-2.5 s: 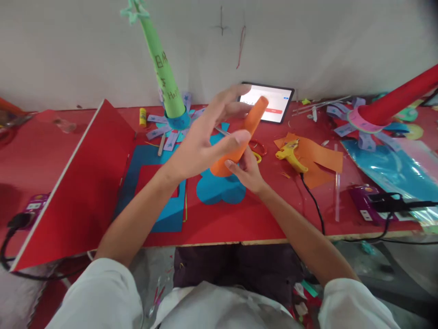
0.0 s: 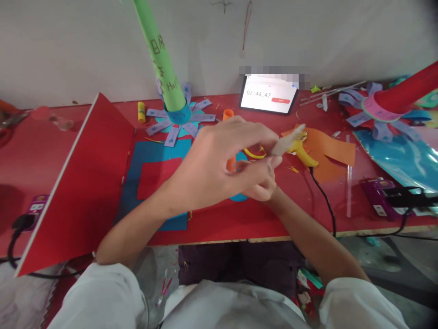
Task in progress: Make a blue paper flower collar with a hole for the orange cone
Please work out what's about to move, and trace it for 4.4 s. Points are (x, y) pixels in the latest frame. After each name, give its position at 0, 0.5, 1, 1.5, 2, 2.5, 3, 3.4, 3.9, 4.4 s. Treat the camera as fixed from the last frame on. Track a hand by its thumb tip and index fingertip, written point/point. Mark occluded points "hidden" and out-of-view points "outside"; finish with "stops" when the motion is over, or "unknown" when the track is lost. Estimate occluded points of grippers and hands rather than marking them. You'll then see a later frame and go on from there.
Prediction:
beige pen: (284, 144) (271, 136) (271, 125) (263, 115) (268, 113) (263, 124) (272, 119) (283, 116) (262, 123) (280, 115)
left hand: (277, 161)/(277, 171) (227, 87)/(230, 82) (210, 72)/(210, 78) (211, 77)/(218, 80) (213, 93)/(217, 93) (205, 90)/(209, 87) (212, 93)/(216, 93) (212, 96)/(215, 93) (207, 91)/(211, 89) (207, 89)/(209, 90)
right hand: (227, 178)/(228, 175) (249, 158)/(242, 151) (266, 133)/(259, 129) (277, 123)/(268, 113) (278, 119)/(272, 111) (261, 126)/(271, 131) (270, 122)/(277, 127) (285, 116)/(278, 129) (271, 120)/(271, 130) (289, 114)/(271, 129)

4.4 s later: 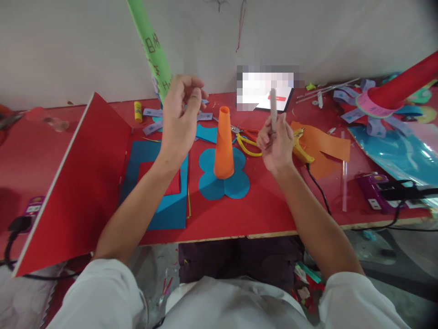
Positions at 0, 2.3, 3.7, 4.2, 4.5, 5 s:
beige pen: (274, 111) (240, 138) (240, 140) (239, 138) (241, 133) (259, 119)
left hand: (201, 87)/(204, 88) (218, 127)/(220, 124) (215, 132)/(219, 134) (213, 127)/(214, 130) unknown
right hand: (283, 111)/(266, 127) (237, 142)/(232, 135) (235, 143)/(229, 138) (237, 141)/(231, 136) (242, 136)/(238, 133) (263, 121)/(258, 126)

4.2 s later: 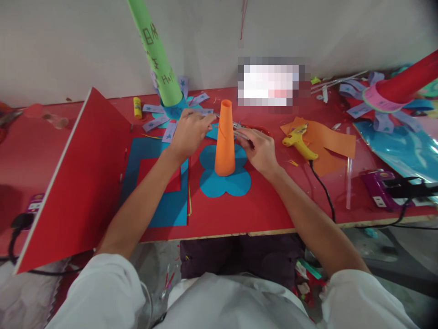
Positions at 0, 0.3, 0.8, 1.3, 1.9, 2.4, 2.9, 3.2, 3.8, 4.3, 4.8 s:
beige pen: (241, 134) (243, 129) (262, 115) (249, 122) (244, 129) (247, 129) (261, 123) (265, 127) (262, 133) stops
right hand: (239, 138)/(233, 132) (244, 132)/(240, 129) (266, 116)/(261, 122) (253, 123)/(252, 121) (244, 130)/(242, 128) (246, 127)/(247, 128) (269, 115)/(257, 121) (268, 121)/(257, 126) (268, 127)/(256, 133) stops

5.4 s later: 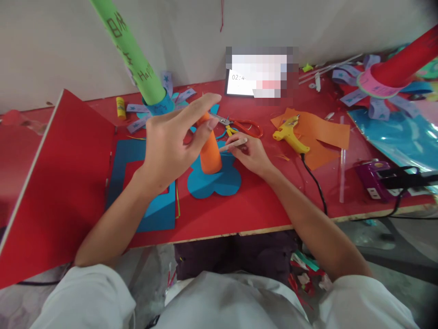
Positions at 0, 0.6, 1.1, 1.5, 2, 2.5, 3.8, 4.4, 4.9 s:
beige pen: (233, 144) (233, 147) (231, 150) (233, 154) (232, 157) (231, 161) (221, 173) (215, 184) (204, 184)
right hand: (226, 146)/(227, 148) (227, 151)/(226, 152) (228, 157)/(225, 155) (230, 159)/(227, 158) (230, 164)/(229, 163) (230, 168)/(227, 169) (219, 177)/(213, 176) (211, 184)/(203, 184) (203, 184)/(200, 181)

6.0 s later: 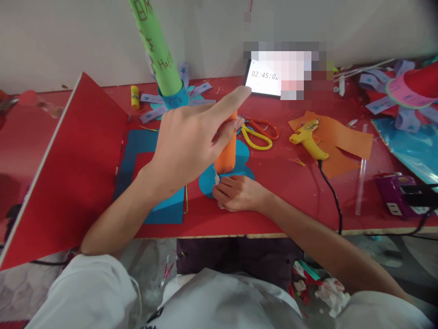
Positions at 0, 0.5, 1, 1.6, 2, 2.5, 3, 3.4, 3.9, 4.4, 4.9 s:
beige pen: (218, 186) (221, 186) (235, 188) (207, 186) (206, 185) (204, 186) (205, 188) (205, 186) (205, 186) (206, 188) (278, 149)
left hand: (240, 121)/(247, 92) (241, 121)/(250, 95) (242, 122)/(246, 92) (237, 119)/(251, 100) (234, 120)/(249, 98) (234, 120)/(246, 99) (235, 119)/(248, 99) (236, 119)/(248, 100) (235, 119)/(254, 100) (236, 119)/(249, 99) (232, 123)/(244, 85)
right hand: (212, 198)/(216, 193) (216, 194)/(223, 195) (226, 182)/(232, 192) (204, 186)/(206, 181) (206, 179)/(205, 176) (203, 185)/(203, 179) (204, 188)/(202, 181) (205, 184)/(203, 178) (205, 186)/(202, 178) (204, 189)/(204, 183) (289, 136)/(274, 152)

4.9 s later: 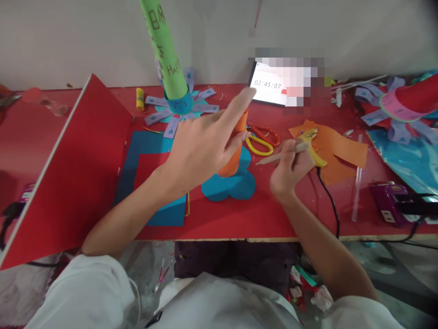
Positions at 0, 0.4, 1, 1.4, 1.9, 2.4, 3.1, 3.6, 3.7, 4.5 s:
orange paper cone: (235, 146) (188, 140) (151, 136) (145, 153) stops
beige pen: (281, 155) (283, 148) (277, 144) (273, 142) (268, 141) (262, 141) (244, 151) stops
blue paper flower: (228, 175) (228, 175) (228, 175) (232, 172) (234, 171) stops
small red paper sheet: (159, 172) (159, 172) (144, 179) (145, 179) (144, 181) (145, 184) (141, 182) stops
left hand: (240, 130)/(253, 95) (197, 105)/(218, 73) (211, 164)/(214, 151) (217, 167)/(212, 154) (229, 160)/(218, 145) (228, 149)/(229, 139) (224, 150)/(228, 147) (227, 151)/(233, 140) stops

